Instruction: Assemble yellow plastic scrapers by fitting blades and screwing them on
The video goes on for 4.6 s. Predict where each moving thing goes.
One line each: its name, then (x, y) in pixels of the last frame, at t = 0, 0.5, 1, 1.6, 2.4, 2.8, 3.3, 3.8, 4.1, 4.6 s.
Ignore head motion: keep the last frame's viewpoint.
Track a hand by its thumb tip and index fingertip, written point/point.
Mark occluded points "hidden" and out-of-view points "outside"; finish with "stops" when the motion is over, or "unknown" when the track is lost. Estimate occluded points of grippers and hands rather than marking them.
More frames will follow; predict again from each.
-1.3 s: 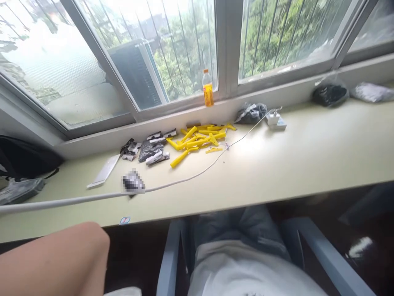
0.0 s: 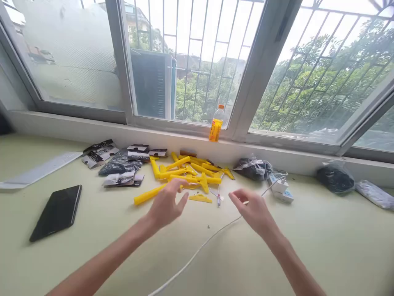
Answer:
yellow plastic scraper handle: (193, 179) (195, 178) (195, 176) (229, 225) (237, 221) (240, 222) (238, 222) (227, 235) (225, 235) (229, 234)
small screwdriver: (219, 197) (222, 193) (233, 192) (236, 206) (241, 200) (242, 200) (241, 198) (224, 208) (226, 210) (234, 210)
metal scraper blade: (215, 194) (215, 194) (215, 194) (215, 194) (215, 194) (216, 193) (216, 191) (214, 205) (214, 206) (214, 209)
left hand: (187, 188)/(187, 182) (194, 186)/(196, 176) (196, 179)/(199, 172) (231, 211)/(236, 218) (210, 200)/(209, 193) (213, 191)/(216, 195) (209, 191)/(210, 191) (209, 212)/(206, 212) (209, 210)/(206, 214) (210, 213)/(208, 216)
right hand: (230, 192)/(232, 197) (222, 194)/(226, 203) (236, 194)/(234, 192) (224, 203)/(223, 210) (230, 197)/(230, 206) (233, 194)/(232, 205) (231, 197)/(230, 206) (213, 213)/(216, 221) (213, 213)/(216, 222) (217, 214)/(216, 220)

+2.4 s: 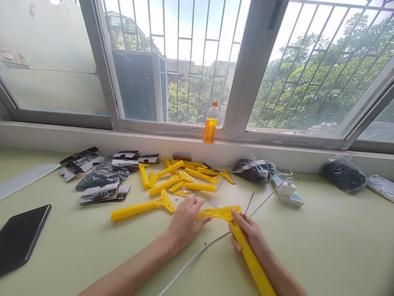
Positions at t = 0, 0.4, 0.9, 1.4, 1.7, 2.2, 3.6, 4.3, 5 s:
yellow plastic scraper handle: (243, 243) (248, 244) (244, 245) (231, 266) (229, 267) (233, 266) (233, 250) (232, 252) (229, 248)
small screwdriver: (245, 214) (246, 213) (245, 212) (226, 226) (228, 229) (238, 230) outside outside outside
metal scraper blade: (210, 203) (212, 203) (215, 204) (212, 225) (212, 226) (212, 231) (219, 271) stops
left hand: (209, 215)/(207, 206) (211, 202)/(216, 207) (207, 203)/(208, 203) (206, 235)/(203, 233) (206, 232)/(203, 236) (207, 236)/(206, 239) (198, 254)/(195, 263) (198, 254)/(194, 264) (200, 251)/(200, 243)
right hand: (232, 211)/(233, 222) (235, 207)/(236, 220) (233, 212)/(232, 222) (212, 235)/(216, 244) (211, 236)/(217, 247) (217, 238)/(217, 245) (231, 261)/(216, 252) stops

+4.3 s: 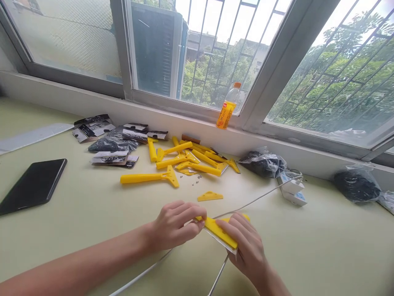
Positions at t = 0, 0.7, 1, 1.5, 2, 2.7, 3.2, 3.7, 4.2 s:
yellow plastic scraper handle: (231, 227) (230, 223) (226, 225) (226, 224) (228, 223) (228, 223) (226, 225) (229, 237) (236, 239)
small screwdriver: (223, 266) (228, 266) (230, 264) (232, 262) (235, 260) (233, 262) (229, 262) (231, 261) (228, 245)
metal scraper blade: (219, 239) (219, 238) (220, 234) (223, 235) (225, 233) (225, 234) (222, 236) (221, 231) (220, 226)
left hand: (199, 222)/(194, 230) (201, 221)/(202, 214) (203, 226)/(202, 218) (199, 226)/(197, 224) (198, 227)/(195, 222) (197, 222)/(196, 221) (196, 221)/(193, 223) (203, 235)/(211, 232) (203, 232)/(209, 232)
right hand: (228, 234)/(217, 225) (230, 236)/(220, 223) (227, 233)/(219, 224) (227, 231)/(220, 223) (229, 230)/(223, 222) (227, 232)/(221, 223) (225, 232)/(219, 224) (220, 236)/(219, 238) (217, 228)/(219, 237)

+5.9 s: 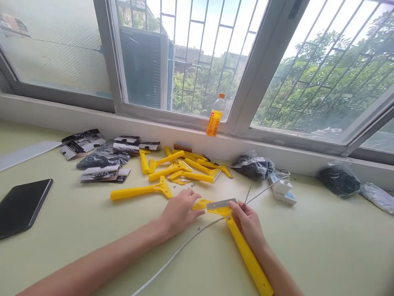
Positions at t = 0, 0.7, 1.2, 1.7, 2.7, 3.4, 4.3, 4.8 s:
yellow plastic scraper handle: (244, 247) (244, 245) (243, 250) (243, 252) (240, 253) (246, 252) (244, 241) (241, 236)
yellow plastic clamp plate: (201, 204) (206, 182) (217, 208) (220, 208) (220, 211) (223, 211) (224, 210) (221, 211)
left hand: (204, 211)/(201, 200) (205, 187)/(203, 189) (217, 205)/(213, 208) (221, 205)/(219, 209) (223, 210)/(221, 210) (219, 207)/(219, 216) (219, 212)/(218, 218) (213, 201)/(221, 217)
right hand: (231, 201)/(240, 213) (233, 199)/(241, 211) (227, 203)/(233, 214) (228, 203)/(233, 213) (233, 198)/(236, 214) (232, 202)/(233, 209) (226, 211)/(224, 215) (227, 213)/(226, 218)

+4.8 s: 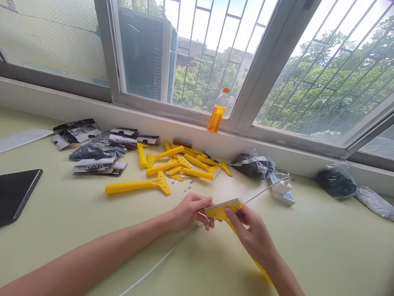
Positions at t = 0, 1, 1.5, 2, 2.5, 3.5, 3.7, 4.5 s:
yellow plastic scraper handle: (241, 237) (223, 231) (227, 229) (230, 229) (233, 232) (232, 233) (231, 234) (240, 253)
small screwdriver: hidden (224, 263) (229, 263) (232, 261) (230, 263) (227, 263) (226, 263) hidden
metal scraper blade: (222, 204) (216, 231) (221, 228) (229, 233) (233, 238) (230, 237) (230, 238) (216, 207)
yellow plastic clamp plate: (222, 210) (217, 226) (224, 223) (227, 224) (231, 230) (230, 232) (230, 232) (216, 214)
left hand: (213, 199)/(220, 216) (211, 227)/(222, 215) (216, 227)/(222, 207) (219, 224)/(224, 228) (216, 222)/(220, 225) (211, 219)/(216, 227) (214, 225)/(218, 227) (216, 220)/(215, 222)
right hand: (227, 212)/(225, 217) (231, 235)/(217, 224) (230, 232)/(222, 223) (230, 230)/(225, 222) (231, 232)/(224, 224) (227, 232)/(223, 226) (228, 231)/(222, 227) (216, 214)/(214, 223)

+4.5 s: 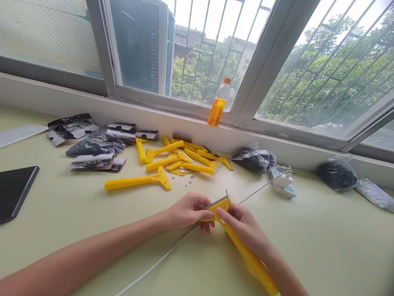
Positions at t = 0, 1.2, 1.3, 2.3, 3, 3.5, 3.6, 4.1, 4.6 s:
yellow plastic scraper handle: (243, 247) (250, 228) (241, 222) (235, 223) (235, 222) (237, 223) (238, 223) (241, 218) (247, 218)
small screwdriver: hidden hidden (225, 223) (210, 237) (210, 238) (211, 236) (213, 233) (220, 219) (224, 213)
metal scraper blade: (217, 201) (233, 194) (224, 203) (209, 221) (213, 220) (209, 213) (209, 211) (214, 203) (227, 198)
yellow plastic clamp plate: (218, 209) (234, 200) (226, 207) (211, 218) (214, 216) (211, 210) (211, 209) (217, 204) (229, 202)
small metal screw: hidden (201, 222) (201, 199) (210, 208) hidden hidden hidden hidden hidden
small metal screw: hidden hidden hidden (194, 179) (194, 179) (194, 179) (193, 179) (191, 181) (227, 205)
left hand: (218, 214)/(217, 217) (205, 224)/(199, 220) (204, 200)/(199, 200) (213, 208)/(216, 217) (214, 239)/(221, 214) (208, 212)/(213, 203) (201, 191)/(203, 186) (192, 181)/(190, 186) (223, 204)/(222, 209)
right hand: (218, 209)/(216, 217) (236, 206)/(239, 213) (230, 212)/(231, 218) (220, 219)/(215, 225) (223, 219)/(216, 221) (221, 218)/(216, 222) (223, 217)/(217, 221) (221, 208)/(222, 213) (229, 203)/(234, 213)

